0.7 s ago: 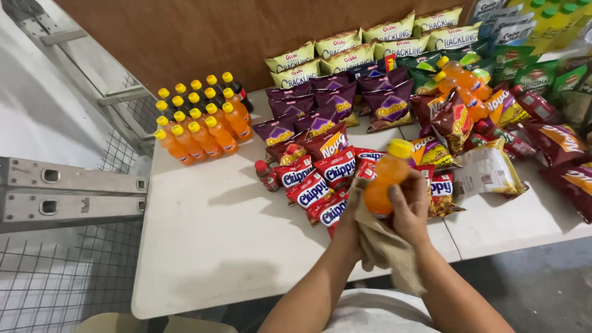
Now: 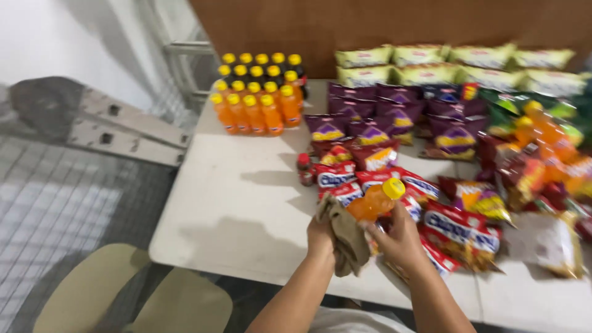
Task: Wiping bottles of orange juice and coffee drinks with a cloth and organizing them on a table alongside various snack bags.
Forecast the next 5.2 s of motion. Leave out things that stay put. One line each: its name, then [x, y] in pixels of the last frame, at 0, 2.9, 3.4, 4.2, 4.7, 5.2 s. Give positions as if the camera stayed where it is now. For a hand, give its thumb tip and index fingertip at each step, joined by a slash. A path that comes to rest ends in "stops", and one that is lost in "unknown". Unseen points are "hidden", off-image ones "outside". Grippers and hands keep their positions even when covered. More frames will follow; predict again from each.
beige cloth: [344, 236] hidden [320, 149] [332, 203] [374, 236] [328, 188]
orange drink bottle with yellow cap: [374, 201] [294, 123] stops
orange drink bottle with yellow cap: [536, 148] [519, 132] [338, 199] [340, 194] [411, 193] [371, 173]
right hand: [360, 229]/[380, 204] [515, 172]/[530, 156] [331, 217]/[353, 192] [363, 203]/[369, 174] [432, 177]/[440, 160] [365, 196]/[368, 187]

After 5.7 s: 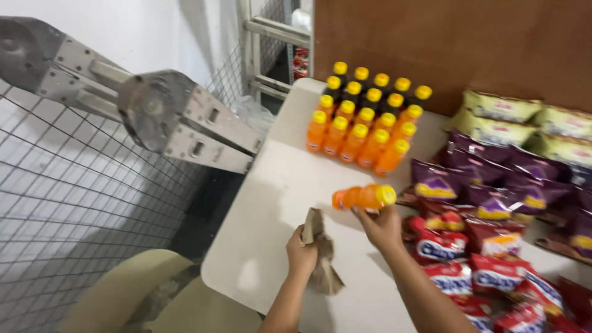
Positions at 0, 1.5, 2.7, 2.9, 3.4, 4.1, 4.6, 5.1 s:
beige cloth: [321, 252] [379, 292] [397, 297] [434, 303] outside outside outside [348, 293]
orange drink bottle with yellow cap: [364, 197] [312, 147] stops
orange drink bottle with yellow cap: outside outside outside outside outside outside outside [394, 282]
left hand: [320, 239]/[316, 229] [419, 326]/[415, 289] [400, 279]/[404, 295] [411, 276]/[423, 270] outside/[495, 316] outside outside [342, 294]/[348, 290]
right hand: [356, 210]/[367, 199] outside outside outside outside outside outside [390, 297]/[400, 265]

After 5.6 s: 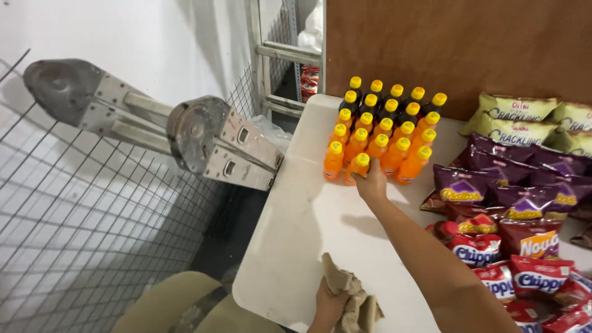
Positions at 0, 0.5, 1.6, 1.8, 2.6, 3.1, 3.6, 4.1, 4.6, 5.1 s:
beige cloth: [352, 296] [337, 282] [503, 266] outside outside outside [406, 297] [344, 257] [352, 253] [355, 249]
small red-capped C2 bottle: [442, 231] [442, 231] [505, 306] outside outside outside [450, 256] [376, 239] [371, 185] [367, 174]
left hand: [345, 295]/[339, 275] [324, 266]/[323, 258] [494, 273]/[499, 252] outside outside outside/[568, 324] [393, 282]/[383, 268] [354, 256]/[339, 237] [363, 251]/[356, 239] [365, 252]/[358, 243]
right hand: [353, 176]/[367, 161] [357, 209]/[365, 201] outside outside outside outside/[591, 315] [467, 263]/[470, 247] [376, 243]/[382, 228] [363, 194]/[382, 180] [468, 231]/[480, 212]

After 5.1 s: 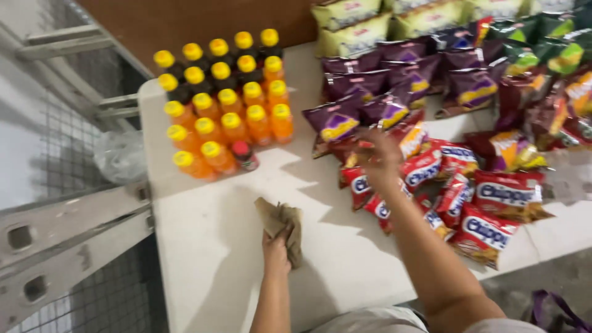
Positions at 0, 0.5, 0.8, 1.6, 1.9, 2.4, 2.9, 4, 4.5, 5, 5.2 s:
beige cloth: [281, 227] [363, 219] [361, 215] [365, 215] [352, 212] [457, 230] [431, 237] [319, 241] [317, 239] [318, 235] [343, 226]
small red-capped C2 bottle: outside outside outside outside outside [478, 226] [436, 210] [275, 151] [270, 138] stops
orange and maroon snack bag: [527, 100] [527, 100] [530, 96] [486, 98] stops
left hand: [290, 224]/[281, 218] [378, 218]/[364, 203] [374, 214]/[362, 204] [377, 214]/[364, 201] [340, 215]/[345, 207] [461, 210]/[415, 187] [410, 235]/[400, 208] [293, 242]/[303, 231] [291, 239]/[302, 232] [304, 249]/[300, 230] [329, 245]/[325, 227]
right hand: [359, 158]/[360, 138] [565, 126]/outside [520, 116]/[544, 94] outside outside [429, 254]/[453, 217] [415, 232]/[440, 205] [275, 165]/[285, 143] [345, 168]/[346, 148] [586, 140]/outside [562, 143]/[559, 124]

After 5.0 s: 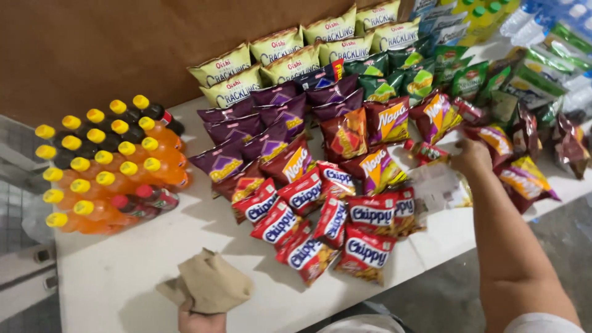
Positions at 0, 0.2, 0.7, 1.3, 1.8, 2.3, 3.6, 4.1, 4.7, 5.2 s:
beige cloth: [211, 282] [224, 272] [231, 258] [197, 285] [351, 223] [331, 248] [275, 251] [193, 274] [189, 277] [186, 259]
small red-capped C2 bottle: [427, 152] [427, 152] [427, 152] [444, 145] [365, 248] [344, 254] [312, 220] [188, 258] [179, 192] [171, 192]
left hand: [191, 299]/[193, 279] [203, 294]/[205, 275] [211, 282]/[208, 258] [182, 321]/[174, 286] [364, 230]/[313, 188] [345, 262]/[294, 203] [248, 264]/[268, 242] [184, 277]/[196, 270] [174, 293]/[183, 279] [171, 276]/[175, 253]
right hand: [450, 160]/[457, 146] [442, 162]/[439, 146] [448, 128]/[449, 115] [456, 157]/[463, 142] [352, 253]/[359, 227] [339, 281]/[339, 255] [312, 239]/[302, 216] [195, 273]/[198, 240] [186, 204]/[188, 180] [342, 190]/[346, 174]

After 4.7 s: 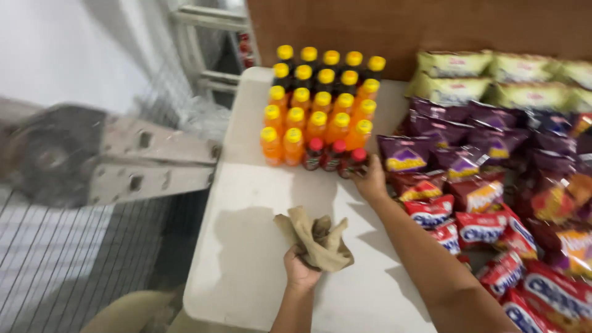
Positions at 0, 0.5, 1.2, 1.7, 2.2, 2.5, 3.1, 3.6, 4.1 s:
beige cloth: [316, 240] [351, 231] [488, 254] [508, 251] outside [506, 267] [336, 255] [273, 252] [272, 218]
small red-capped C2 bottle: outside outside outside outside outside [521, 327] [361, 252] [310, 197] [267, 172]
left hand: [300, 248]/[309, 239] [333, 239]/[344, 220] [472, 266]/[475, 236] [495, 276]/[497, 237] outside [525, 295]/[514, 271] [346, 252]/[349, 245] [285, 239]/[278, 236] [280, 203]/[258, 181]
right hand: [346, 175]/[360, 154] [563, 257]/[581, 243] outside outside outside outside/[513, 302] [356, 275]/[379, 240] [303, 214]/[319, 190] [259, 187]/[274, 166]

